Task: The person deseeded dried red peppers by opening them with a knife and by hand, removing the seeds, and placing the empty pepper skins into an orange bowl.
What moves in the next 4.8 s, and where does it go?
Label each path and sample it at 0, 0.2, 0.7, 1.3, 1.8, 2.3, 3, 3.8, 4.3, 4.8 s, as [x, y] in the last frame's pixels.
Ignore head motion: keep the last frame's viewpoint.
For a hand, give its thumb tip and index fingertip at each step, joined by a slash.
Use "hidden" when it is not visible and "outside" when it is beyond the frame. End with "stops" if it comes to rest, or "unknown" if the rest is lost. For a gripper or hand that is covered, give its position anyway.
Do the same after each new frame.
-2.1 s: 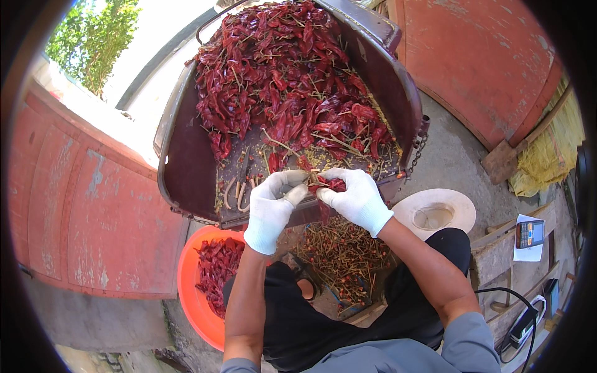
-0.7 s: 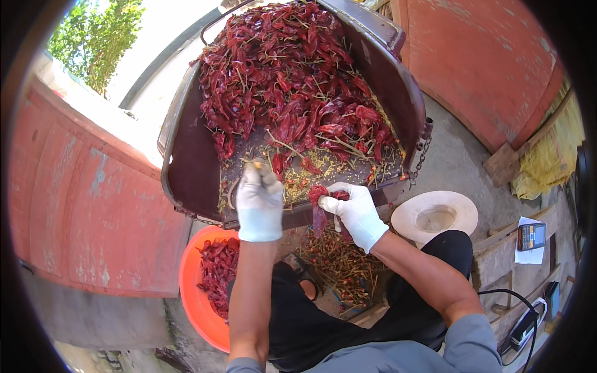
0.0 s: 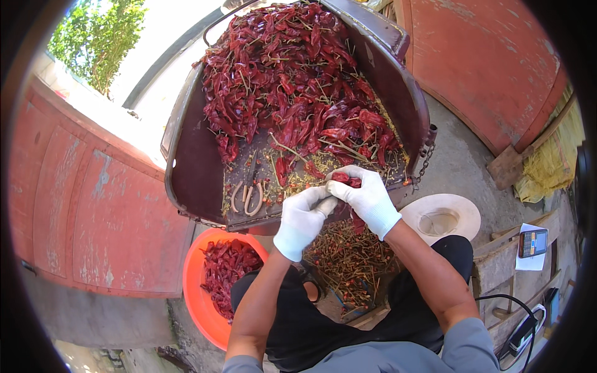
bunch of dried red peppers: [343, 183] [352, 184] [351, 193] [337, 191] [335, 201] [341, 196] [345, 195] [345, 194] [343, 185] [335, 189]
small dried red pepper: [282, 170] [282, 170] [282, 170] [282, 170] [282, 170] [282, 170] [281, 161] [343, 185] hidden hidden
left hand: [330, 199]/[330, 191] [303, 171]/[302, 162] [303, 169]/[298, 163] [316, 193]/[316, 181] [319, 195]/[316, 187] [265, 171]/[265, 165] [279, 168]/[281, 167] [312, 170]/[304, 158] [288, 179]/[284, 175] [297, 187]/[299, 177]
right hand: [331, 184]/[331, 178] [339, 179]/[339, 174] [336, 184]/[334, 180] [324, 195]/[326, 179] [329, 201]/[328, 188] [330, 194]/[326, 184] [324, 190]/[327, 182] [329, 192]/[331, 192] [329, 187]/[328, 166] [325, 196]/[325, 173]

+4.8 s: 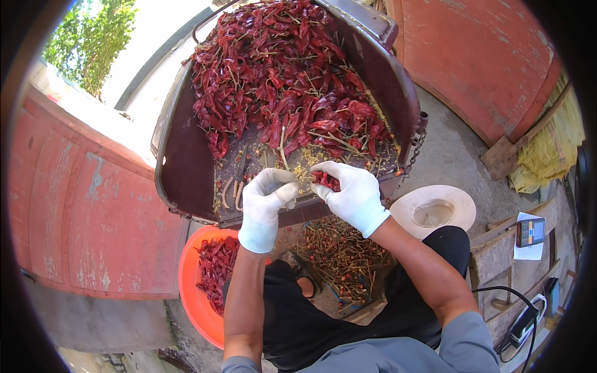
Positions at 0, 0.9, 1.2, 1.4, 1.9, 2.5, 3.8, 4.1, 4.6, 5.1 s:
bunch of dried red peppers: [326, 181] [309, 240] [316, 208] [313, 207] [312, 216] [317, 212] [340, 201] [342, 206] [340, 204] [336, 198]
metal scissors: [235, 186] [235, 186] [235, 186] [235, 186] [235, 186] [242, 195] [309, 203] [308, 211] [313, 211] [250, 178]
left hand: [286, 179]/[288, 170] [284, 176]/[291, 187] [276, 181]/[277, 175] [297, 201]/[296, 185] [271, 185]/[280, 191] [251, 206]/[235, 198] [306, 212]/[306, 179] [308, 217]/[307, 181] [310, 222]/[308, 200] [254, 184]/[240, 169]
right hand: [316, 188]/[316, 165] [305, 239]/[297, 230] [302, 216]/[301, 199] [301, 214]/[302, 196] [301, 223]/[302, 210] [303, 206]/[306, 196] [328, 197]/[327, 188] [336, 207]/[332, 192] [330, 201]/[333, 192] [335, 165]/[334, 181]

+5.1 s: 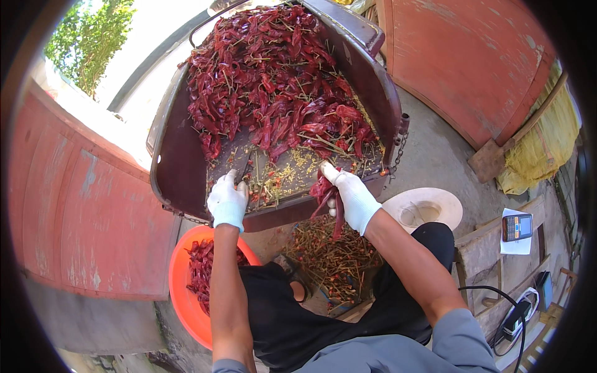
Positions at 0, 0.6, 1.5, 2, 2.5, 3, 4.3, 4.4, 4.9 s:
bunch of dried red peppers: [326, 196] [305, 204] hidden hidden hidden hidden hidden hidden hidden
metal scissors: [244, 177] [233, 189] stops
dried red pepper with stem: hidden hidden [349, 114] [338, 126] [328, 116] [318, 119] [283, 161] [284, 161] [280, 172]
left hand: [247, 183]/[235, 168] [311, 217]/[297, 183] [191, 256]/[177, 239] [282, 185]/[281, 170] [293, 168]/[292, 154] [290, 157]/[285, 141] [283, 170]/[283, 165] [283, 171]/[279, 160] [286, 184]/[281, 169]
right hand: [325, 164]/[324, 180] [308, 179]/[296, 187] [318, 167]/[317, 159] [334, 154]/[329, 147] [340, 133]/[335, 125] [337, 137]/[330, 130] [298, 170]/[300, 162] [297, 169]/[300, 160] [294, 176]/[298, 169]

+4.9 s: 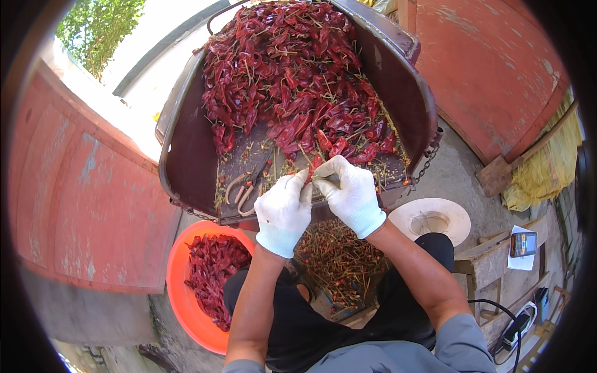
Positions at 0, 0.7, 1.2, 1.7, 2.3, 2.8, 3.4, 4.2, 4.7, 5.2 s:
dried red pepper with stem: [309, 174] [304, 180] [313, 180] [310, 188] [310, 189] [306, 190] [310, 183] [304, 188] [322, 194] [324, 194]
left hand: [308, 186]/[305, 170] [293, 180]/[297, 175] [263, 178]/[272, 172] [322, 204]/[309, 199] [294, 191]/[293, 182] [306, 198]/[301, 193] [271, 186]/[282, 181] [308, 191]/[307, 189] [299, 187]/[302, 194] [289, 188]/[289, 186]
right hand: [318, 179]/[323, 172] [320, 169]/[320, 166] [335, 159]/[331, 156] [324, 175]/[320, 171] [320, 180]/[320, 172] [316, 192]/[318, 179] [328, 174]/[328, 165] [318, 190]/[310, 181] [314, 206]/[317, 181] [324, 202]/[331, 190]

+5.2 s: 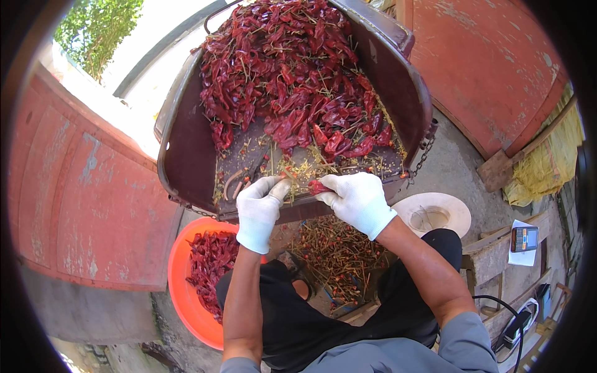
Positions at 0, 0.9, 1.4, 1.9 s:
dried red pepper with stem: [318, 187] [313, 189] [323, 179] [204, 241]
left hand: [285, 183]/[284, 181] [255, 169]/[262, 180] [315, 187]/[311, 177] [205, 234]/[197, 229]
right hand: [319, 196]/[326, 184] [308, 193]/[305, 187] [328, 181]/[323, 162] [295, 216]/[286, 204]

